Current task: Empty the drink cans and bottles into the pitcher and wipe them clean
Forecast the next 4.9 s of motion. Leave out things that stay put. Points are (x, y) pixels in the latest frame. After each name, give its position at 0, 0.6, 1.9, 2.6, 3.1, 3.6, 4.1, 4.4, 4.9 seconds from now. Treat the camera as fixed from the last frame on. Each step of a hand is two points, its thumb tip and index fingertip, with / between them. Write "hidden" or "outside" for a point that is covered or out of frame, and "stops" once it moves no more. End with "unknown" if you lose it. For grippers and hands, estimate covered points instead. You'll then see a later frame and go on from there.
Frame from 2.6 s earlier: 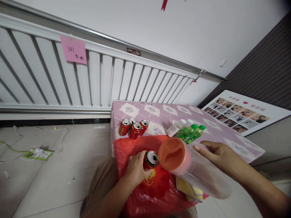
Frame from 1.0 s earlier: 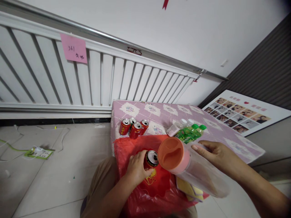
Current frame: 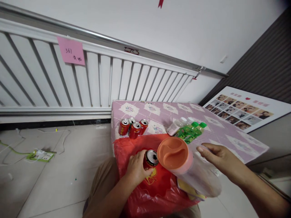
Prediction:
clear pitcher with orange lid: (189, 168) (190, 144) (167, 135) stops
yellow cloth: (190, 190) (190, 190) (190, 190) (190, 190) (190, 190) (190, 190) (183, 175) (180, 173) (186, 183)
right hand: (194, 149)/(206, 159) (218, 135)/(214, 149) (225, 152)/(214, 162) unknown

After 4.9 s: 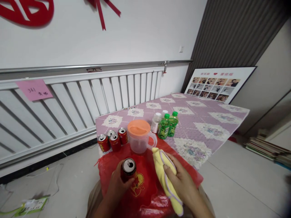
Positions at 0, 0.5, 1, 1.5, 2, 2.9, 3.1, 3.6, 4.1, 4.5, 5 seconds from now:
yellow cloth: (166, 179) (146, 181) (141, 187) (144, 187) (143, 188) (141, 184) (142, 181) (139, 185) stops
right hand: (165, 164)/(163, 153) (144, 166)/(143, 153) (140, 172)/(137, 157) (142, 171)/(138, 157) (142, 176)/(138, 162) (147, 185)/(139, 161) (146, 181)/(141, 158) (144, 186)/(137, 162) stops

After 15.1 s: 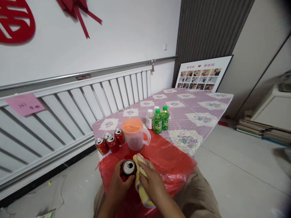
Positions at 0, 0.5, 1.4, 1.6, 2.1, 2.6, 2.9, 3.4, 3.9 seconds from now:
yellow cloth: (141, 180) (142, 183) (144, 188) (146, 189) (145, 177) (144, 179) (144, 180) (144, 180) (144, 177)
left hand: (131, 174)/(126, 161) (130, 178)/(129, 161) (135, 175)/(130, 162) (136, 174)/(130, 162) (133, 178)/(132, 161) (134, 177)/(131, 158) (135, 173)/(126, 158) (133, 174)/(130, 160) (131, 177)/(132, 159)
right hand: (143, 174)/(136, 160) (145, 177)/(136, 162) (146, 180)/(140, 165) (147, 183)/(140, 167) (145, 167)/(136, 157) (146, 173)/(137, 160) (145, 174)/(137, 161) (146, 171)/(137, 159) (145, 170)/(136, 158)

